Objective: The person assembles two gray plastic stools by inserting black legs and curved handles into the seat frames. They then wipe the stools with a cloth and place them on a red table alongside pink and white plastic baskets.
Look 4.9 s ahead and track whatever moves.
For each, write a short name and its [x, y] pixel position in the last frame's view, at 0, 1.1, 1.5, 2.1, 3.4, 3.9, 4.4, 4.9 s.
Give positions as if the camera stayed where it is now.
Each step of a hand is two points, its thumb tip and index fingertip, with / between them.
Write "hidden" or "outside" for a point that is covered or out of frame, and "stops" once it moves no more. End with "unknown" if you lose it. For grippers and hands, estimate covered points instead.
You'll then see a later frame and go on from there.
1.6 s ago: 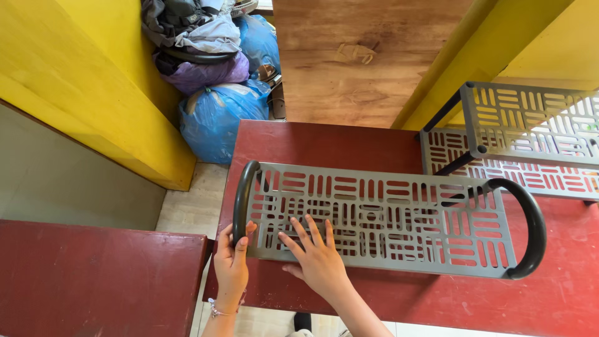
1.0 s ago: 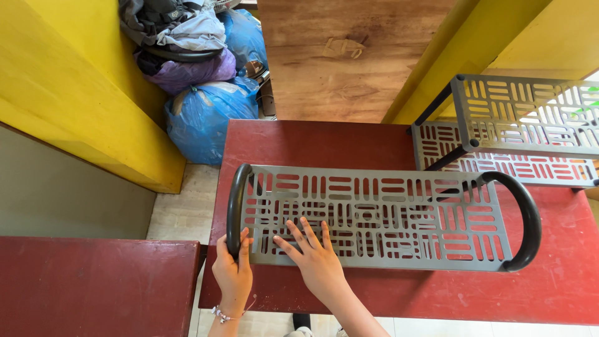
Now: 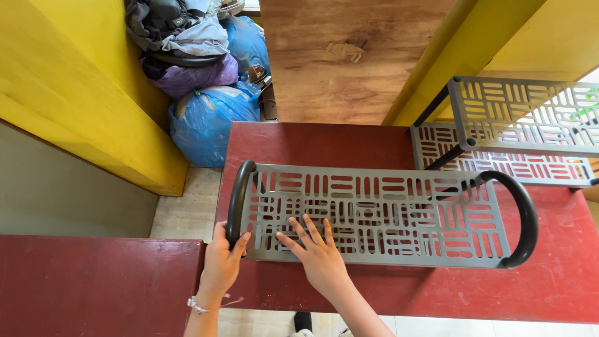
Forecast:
black curved handle: [237, 197] [249, 198] [320, 201] [466, 226] [456, 235] [465, 236] stops
black curved handle: [528, 212] [528, 212] [528, 212] [528, 212] [528, 212] [528, 212] [511, 201] [510, 199]
left hand: [248, 234]/[239, 229] [247, 207]/[253, 203] [336, 248]/[330, 221] [431, 271]/[440, 244] [460, 255]/[453, 238] [459, 263]/[451, 224] stops
right hand: [314, 255]/[279, 232] [289, 254]/[286, 225] [329, 258]/[333, 224] [466, 253]/[458, 232] [448, 254]/[465, 248] [471, 225]/[461, 214] [447, 222]/[448, 224] [459, 218]/[459, 223]

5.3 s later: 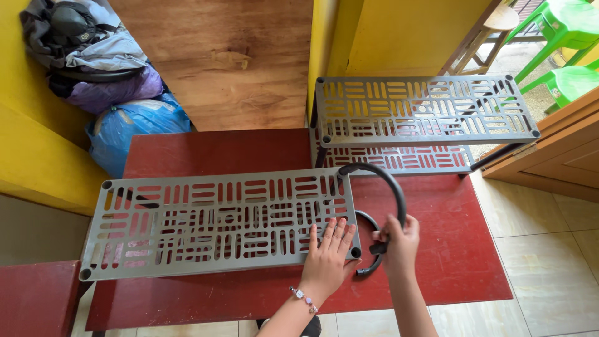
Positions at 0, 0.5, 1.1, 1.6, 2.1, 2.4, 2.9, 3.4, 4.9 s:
black curved handle: [397, 190] [385, 225] [376, 222] [387, 222] [393, 221] stops
gray perforated plastic shelf panel: [225, 222] [225, 222] [225, 222] [225, 222] [225, 222] [225, 222] [225, 222] [230, 223] [250, 213]
left hand: [360, 260]/[351, 225] [350, 253]/[339, 220] [357, 254]/[346, 221] [365, 263]/[347, 223] [215, 247]/[208, 231] [143, 276]/[105, 268] [147, 281]/[159, 272] [141, 287]/[160, 286] [306, 264]/[306, 240]
right hand: [390, 215]/[395, 215] [382, 241]/[380, 243] [365, 244]/[381, 236] [374, 249]/[373, 235] [361, 212]/[364, 199] [274, 261]/[283, 221] [272, 265]/[251, 231] [268, 267]/[247, 233] [388, 231]/[376, 225]

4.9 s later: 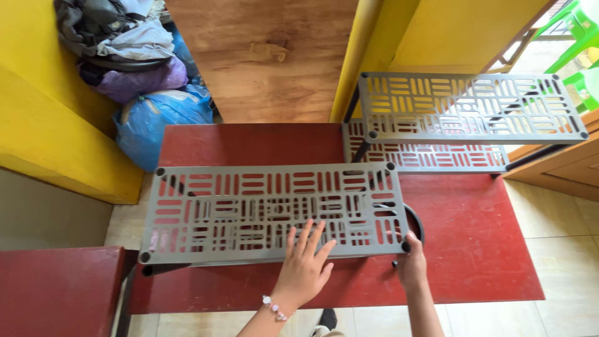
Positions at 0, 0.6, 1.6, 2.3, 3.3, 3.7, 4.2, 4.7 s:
left hand: [331, 264]/[332, 240] [348, 261]/[341, 228] [349, 260]/[340, 228] [311, 254]/[294, 222] [335, 270]/[322, 254] [333, 270]/[322, 258] [336, 268]/[321, 258] [340, 269]/[323, 258]
right hand: [411, 235]/[398, 228] [403, 246]/[385, 244] [406, 242]/[387, 250] [414, 229]/[395, 227] [399, 169]/[381, 165] [402, 164]/[387, 165] [403, 170]/[385, 168] [401, 172]/[387, 165]

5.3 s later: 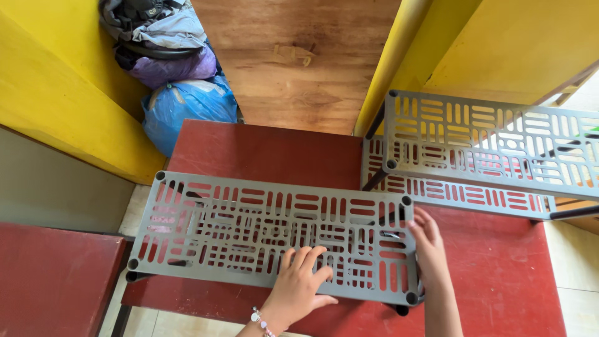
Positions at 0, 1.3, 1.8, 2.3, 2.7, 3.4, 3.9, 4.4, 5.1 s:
gray perforated plastic shelf panel: [277, 235] [276, 255] [276, 257] [276, 250] [270, 249] [266, 249] [282, 263] [281, 257] [279, 263]
left hand: [334, 303]/[325, 278] [157, 204]/[178, 207] [155, 217]/[181, 212] [153, 206]/[180, 205] [130, 201]/[149, 204] [111, 233]/[120, 221] [160, 257]/[167, 250] [181, 276]/[173, 264] [188, 291]/[186, 293]
right hand: [410, 222]/[415, 208] [429, 260]/[438, 246] [428, 258]/[436, 244] [430, 259]/[435, 246] [440, 263]/[443, 250] [422, 270]/[426, 253] [424, 269]/[397, 265] [390, 278]/[388, 259] [375, 287]/[380, 266]

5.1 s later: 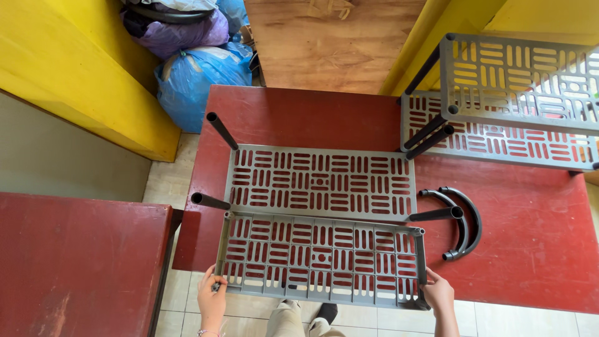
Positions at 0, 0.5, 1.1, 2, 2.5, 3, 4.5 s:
gray perforated plastic shelf panel: [321, 258] [317, 261] [312, 300] stops
black tube leg: [212, 202] [212, 202] [196, 251] [277, 280] [283, 265] [284, 267] [307, 258]
black tube leg: [223, 132] [223, 132] [223, 132] [223, 132] [223, 132] [205, 166] [304, 267]
left hand: [226, 280]/[225, 282] [226, 276]/[225, 267] [228, 243]/[216, 225] [232, 247]/[221, 238] [238, 194]/[215, 167] [225, 178]/[221, 168] [280, 257]/[259, 245]
right hand: [419, 283]/[424, 261] [415, 288]/[418, 265] [326, 285]/[324, 256] [325, 286]/[323, 271] [308, 284]/[305, 258] [315, 286]/[304, 265] [370, 279]/[376, 265]

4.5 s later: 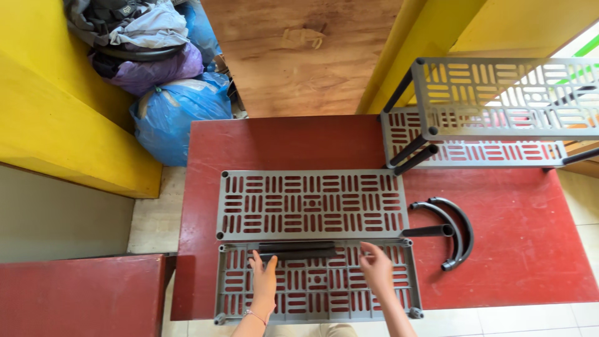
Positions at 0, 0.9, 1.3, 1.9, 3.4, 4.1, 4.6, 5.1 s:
black tube leg: [297, 255] [290, 242] stops
black tube leg: [428, 231] [421, 218] [345, 240] [299, 262] [310, 152] stops
black tube leg: [416, 160] [416, 160] [416, 160] [416, 160] [408, 154] [332, 260] [326, 272] [324, 291]
left hand: [274, 255]/[252, 249] [322, 266]/[320, 234] [286, 243]/[286, 232] [263, 254]/[264, 246] [320, 261]/[322, 231] [275, 233]/[274, 216] [258, 232]/[244, 215] [243, 237]/[233, 216]
right hand: [363, 258]/[365, 244] [393, 227]/[398, 228] [353, 261]/[347, 244] [316, 276]/[302, 266] [408, 158]/[420, 157] [319, 265]/[301, 250] [308, 276]/[293, 255] [407, 215]/[431, 204]

